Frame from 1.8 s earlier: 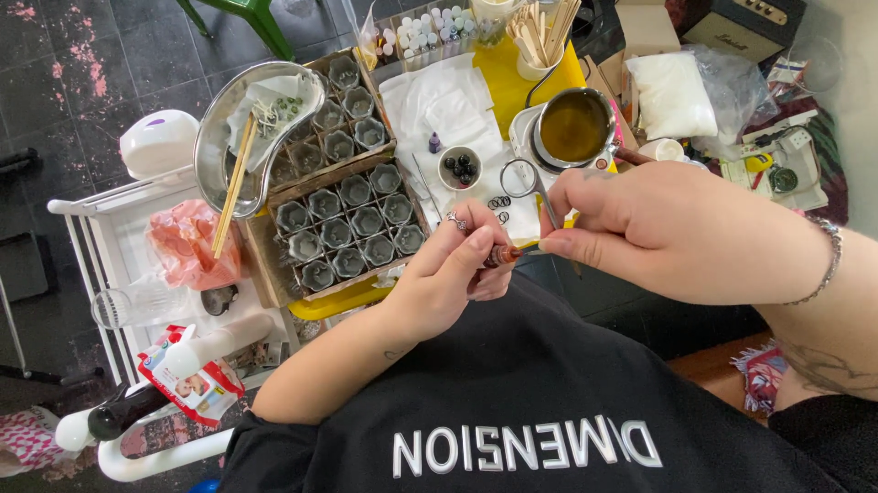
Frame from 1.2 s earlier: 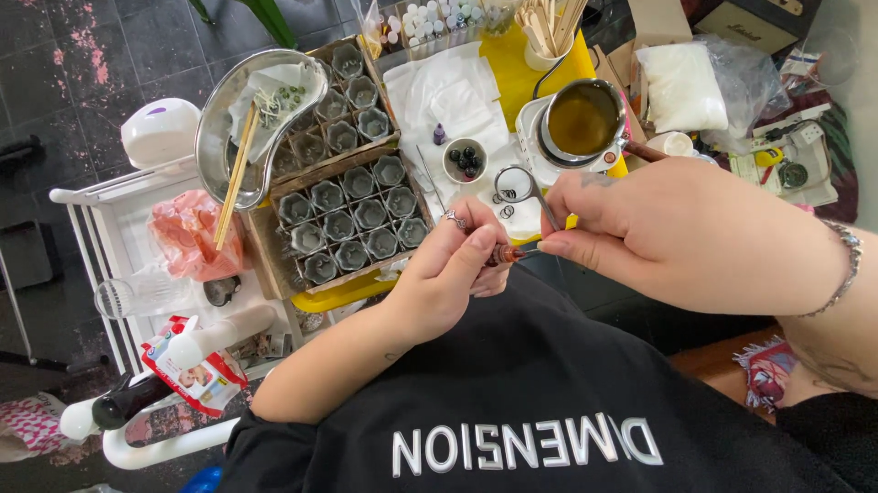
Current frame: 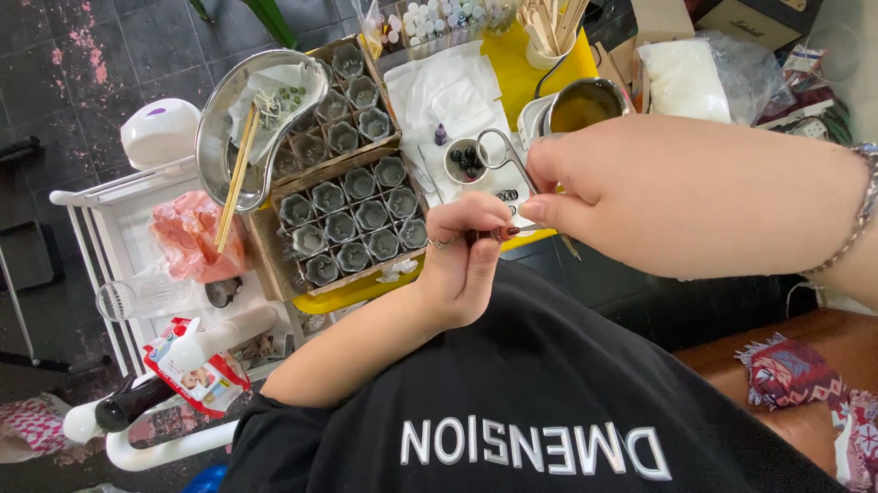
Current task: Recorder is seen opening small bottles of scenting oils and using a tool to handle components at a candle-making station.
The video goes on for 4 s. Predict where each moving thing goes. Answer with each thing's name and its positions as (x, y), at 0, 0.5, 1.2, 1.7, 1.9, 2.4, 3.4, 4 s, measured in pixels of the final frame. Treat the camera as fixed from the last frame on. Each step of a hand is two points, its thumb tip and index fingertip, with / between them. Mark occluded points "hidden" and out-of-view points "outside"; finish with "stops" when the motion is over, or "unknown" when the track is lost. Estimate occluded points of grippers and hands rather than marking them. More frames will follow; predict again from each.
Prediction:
small metal scissors: hidden hidden (655, 131) (569, 236) (551, 230) (522, 203) stops
small amber oil bottle: (502, 233) (502, 226) (484, 251) (476, 252) (469, 251) (447, 245) (409, 241) (453, 250)
black bottle cap: hidden hidden hidden hidden hidden (461, 213) (447, 215) (490, 211)
left hand: (492, 239)/(486, 221) (502, 242)/(481, 215) (494, 265)/(463, 222) (484, 262)/(459, 231) (476, 263)/(450, 230) (452, 256)/(425, 223) (412, 258)/(395, 238) (456, 264)/(446, 242)
right hand: (530, 210)/(571, 214) (584, 219)/(556, 186) (638, 181)/(664, 180) (573, 209)/(562, 216) (555, 210)/(546, 213) (544, 210)/(531, 217) (455, 223)/(450, 208) (496, 243)/(484, 221)

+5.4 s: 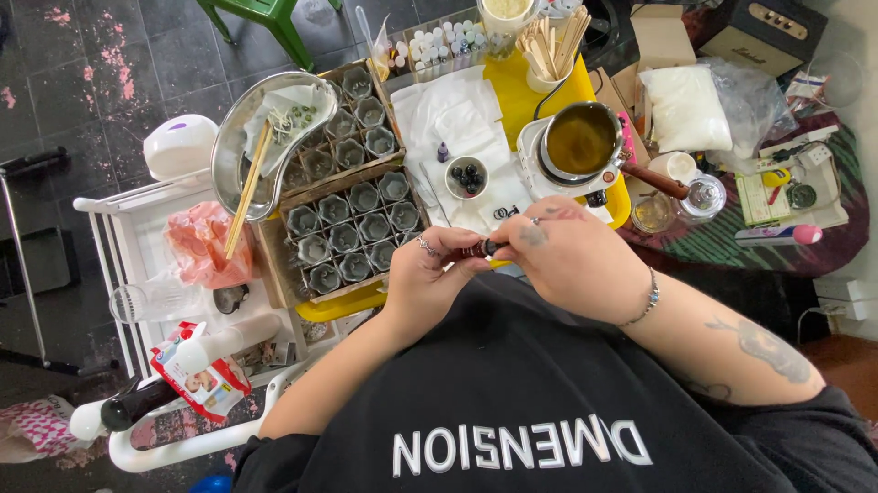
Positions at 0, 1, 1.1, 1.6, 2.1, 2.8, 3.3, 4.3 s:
small amber oil bottle: (469, 251) (468, 235) (468, 234) (475, 231) (475, 182) hidden hidden hidden
black bottle cap: (490, 248) (482, 218) (477, 217) (469, 222) hidden hidden hidden hidden
small purple bottle: (442, 152) (442, 152) (442, 152) (442, 152) (442, 152) (442, 152) (442, 152) (474, 180)
left hand: (480, 265)/(475, 245) (482, 245)/(471, 230) (479, 241)/(472, 226) (480, 236)/(475, 220) (437, 206)/(395, 162) (433, 210)/(423, 183) (445, 160)/(425, 108) (466, 192)/(458, 121)
right hand: (495, 260)/(501, 237) (492, 231)/(499, 226) (491, 234)/(502, 225) (487, 225)/(503, 232) (479, 187)/(499, 181) (519, 216)/(535, 218) (574, 242)/(574, 238) (587, 246)/(585, 243)

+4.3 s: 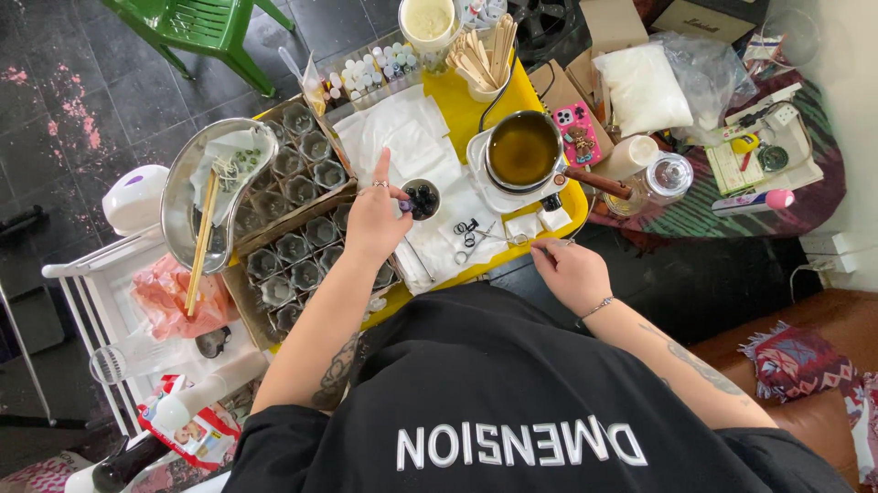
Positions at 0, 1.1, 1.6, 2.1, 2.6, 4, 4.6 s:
small metal scissors: (479, 238) (479, 238) (479, 238) (503, 235) (466, 247) (461, 255) (473, 258)
small folded white tissue: (521, 227) (521, 227) (521, 227) (521, 227) (526, 221) (482, 244) (489, 240)
left hand: (406, 215)/(384, 148) (399, 249)/(352, 199) (411, 262)/(404, 263) (483, 246)/(475, 239) (446, 259)/(454, 269) (428, 276)/(435, 283) (439, 284)/(441, 289)
right hand: (532, 253)/(533, 249) (519, 247)/(525, 242) (521, 252)/(530, 247) (534, 257)/(545, 247) (541, 241)/(545, 232) (504, 253)/(497, 244) (499, 242)/(492, 237)

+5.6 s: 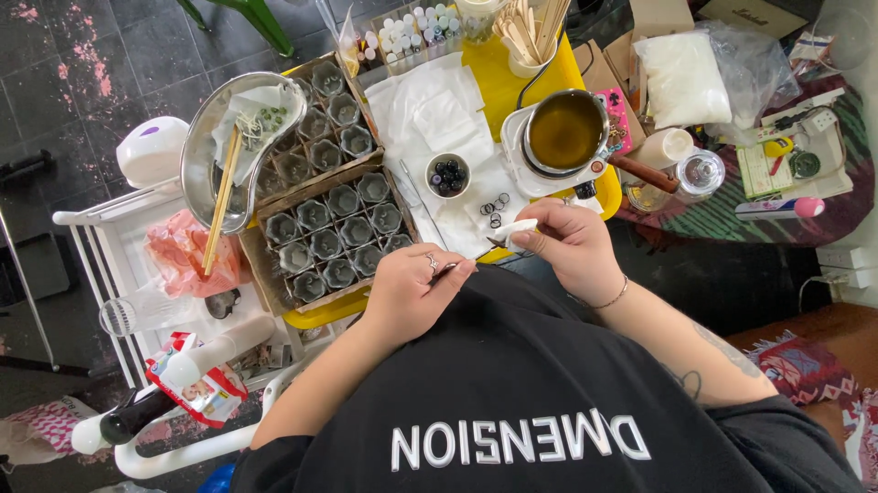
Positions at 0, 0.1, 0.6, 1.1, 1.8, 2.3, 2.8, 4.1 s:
small metal scissors: (491, 246) (491, 246) (480, 256) (485, 271) (479, 263) (476, 262) (460, 264) (457, 207)
small folded white tissue: (517, 233) (518, 231) (538, 207) (494, 246) (500, 178) (482, 228) (544, 233) (539, 215)
left hand: (468, 269)/(468, 267) (468, 266)/(468, 265) (439, 261)/(441, 273) (452, 262)/(443, 277) (445, 265)/(435, 284) (443, 269)/(434, 286) (424, 272)/(421, 287) (431, 234)/(452, 245)
right hand: (517, 238)/(516, 229) (520, 236)/(516, 226) (546, 211)/(539, 202) (496, 248)/(484, 246) (504, 181)/(502, 185) (486, 241)/(484, 235) (551, 239)/(544, 234) (488, 256)/(474, 257)

